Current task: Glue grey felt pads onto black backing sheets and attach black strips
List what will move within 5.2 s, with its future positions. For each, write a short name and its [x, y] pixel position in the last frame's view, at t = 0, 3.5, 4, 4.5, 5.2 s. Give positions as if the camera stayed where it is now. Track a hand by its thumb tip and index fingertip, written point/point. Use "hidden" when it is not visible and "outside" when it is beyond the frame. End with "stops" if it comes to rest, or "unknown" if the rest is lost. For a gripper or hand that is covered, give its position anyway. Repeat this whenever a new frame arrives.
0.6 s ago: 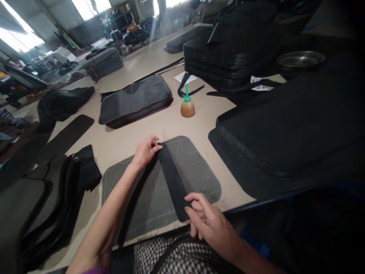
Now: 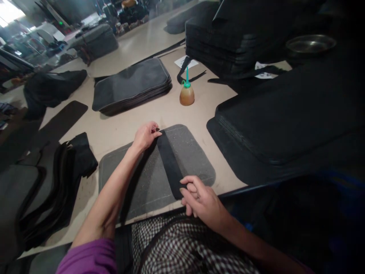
black fabric strip: hidden hidden hidden [98, 249] [39, 217]

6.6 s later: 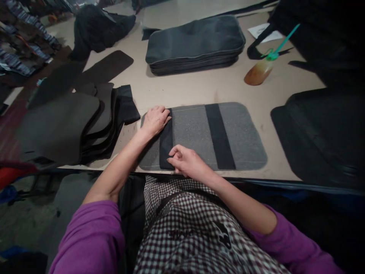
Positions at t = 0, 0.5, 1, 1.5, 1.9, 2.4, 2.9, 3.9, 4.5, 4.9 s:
black fabric strip: [166, 139] [170, 140] [203, 146] [245, 138] stops
black printed backing sheet: [328, 133] [328, 133] [328, 133] outside outside outside outside [315, 140] [202, 138] [188, 140]
left hand: [170, 118]/[169, 114] [170, 118]/[169, 114] [170, 119]/[167, 116] [181, 110]/[178, 106] [221, 119]/[219, 113] [262, 127]/[259, 123] [300, 135]/[294, 132] [319, 134]/[300, 117] [164, 127]/[157, 123] [148, 135]/[142, 134]
right hand: [170, 160]/[171, 158] [173, 161]/[170, 159] [186, 177]/[189, 179] [353, 136]/outside outside/[362, 129] outside outside outside [295, 125]/[292, 131] [257, 130]/[264, 135]

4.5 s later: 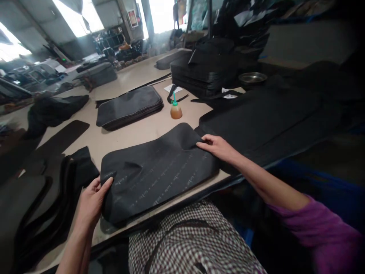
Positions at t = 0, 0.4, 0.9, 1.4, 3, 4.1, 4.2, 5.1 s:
black printed backing sheet: [157, 171] [150, 176] [157, 170] [146, 175] hidden hidden hidden hidden
black printed backing sheet: [257, 122] [257, 122] [257, 122] [257, 122] [257, 122] [249, 123] [253, 123] [257, 126]
left hand: [114, 179]/[111, 176] [105, 191]/[102, 192] [102, 192]/[100, 193] [97, 192]/[92, 191] [178, 163]/[172, 157] [193, 160]/[189, 159] [194, 160]/[190, 159] [196, 156]/[194, 158]
right hand: [198, 143]/[202, 146] [186, 151]/[192, 153] [187, 150]/[192, 152] [190, 146]/[195, 150] unknown

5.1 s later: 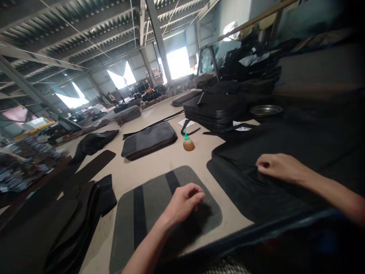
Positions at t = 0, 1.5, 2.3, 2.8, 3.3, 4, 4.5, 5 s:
black printed backing sheet: [274, 164] [261, 188] [161, 205] [166, 203] [167, 206] [161, 208] [157, 214] [158, 214]
left hand: [203, 194]/[203, 196] [226, 178]/[223, 175] [117, 214]/[118, 211] [121, 220]/[117, 219] [122, 225]/[116, 216] [117, 227]/[110, 215] [118, 231]/[110, 218] unknown
right hand: [258, 166]/[258, 165] [312, 167]/[326, 166] [200, 179]/[198, 170] [193, 180]/[195, 175] [202, 187]/[202, 176] [200, 191]/[199, 177] [203, 196]/[199, 183] [203, 196]/[199, 183]

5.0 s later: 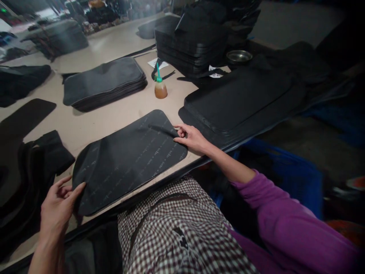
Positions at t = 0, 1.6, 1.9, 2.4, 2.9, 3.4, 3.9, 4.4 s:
black printed backing sheet: [130, 161] [145, 151] [143, 153] [139, 161] [143, 161] stops
right hand: [174, 139]/[171, 128] [172, 142]/[174, 129] [172, 141]/[173, 127] [170, 132]/[164, 130] [148, 132]/[148, 120] [158, 123]/[158, 115] [160, 123]/[158, 114] [161, 123]/[158, 112]

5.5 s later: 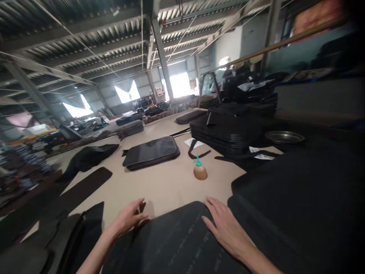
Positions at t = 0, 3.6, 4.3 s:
black printed backing sheet: [168, 244] [175, 273] [160, 184]
left hand: [146, 211]/[145, 198] outside [131, 216]/[133, 209]
right hand: [205, 216]/[204, 203] outside [184, 197]/[180, 190]

